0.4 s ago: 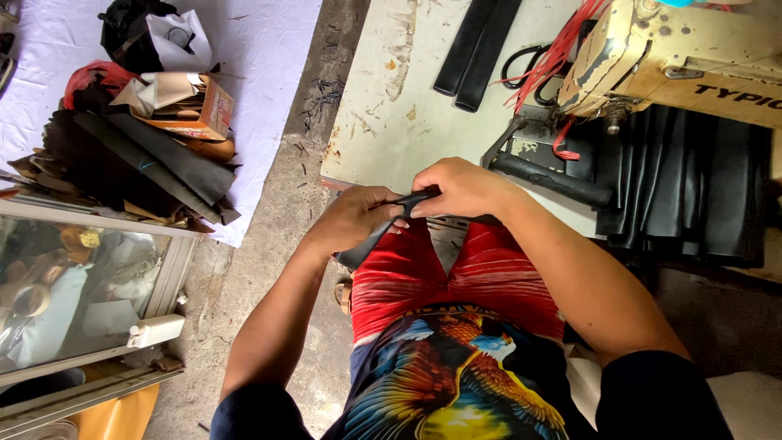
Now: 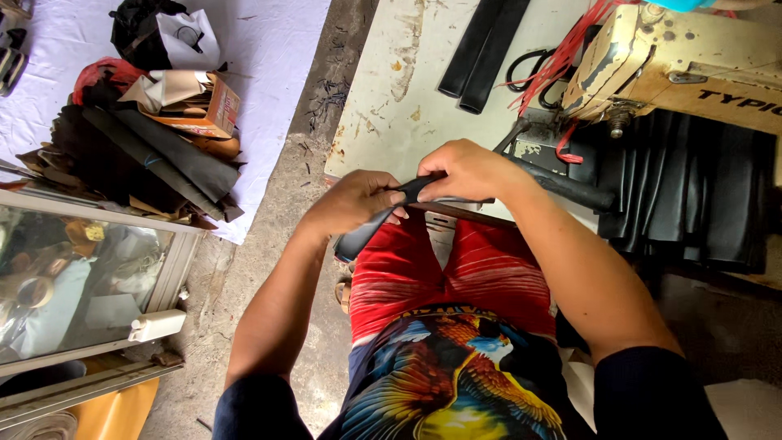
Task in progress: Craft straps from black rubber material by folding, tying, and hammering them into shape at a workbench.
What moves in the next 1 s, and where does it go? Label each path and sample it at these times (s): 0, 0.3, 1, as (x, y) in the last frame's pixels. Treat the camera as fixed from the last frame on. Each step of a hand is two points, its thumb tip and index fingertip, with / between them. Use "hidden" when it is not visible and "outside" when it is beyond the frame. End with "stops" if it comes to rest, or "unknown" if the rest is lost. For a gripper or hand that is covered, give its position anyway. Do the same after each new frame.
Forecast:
black rubber strap: (406, 194) (405, 186) (401, 165)
left hand: (398, 194)/(405, 201) (401, 185)/(404, 194) (400, 168)/(401, 170)
right hand: (421, 202)/(427, 191) (428, 193)/(430, 189) (414, 169)/(414, 158)

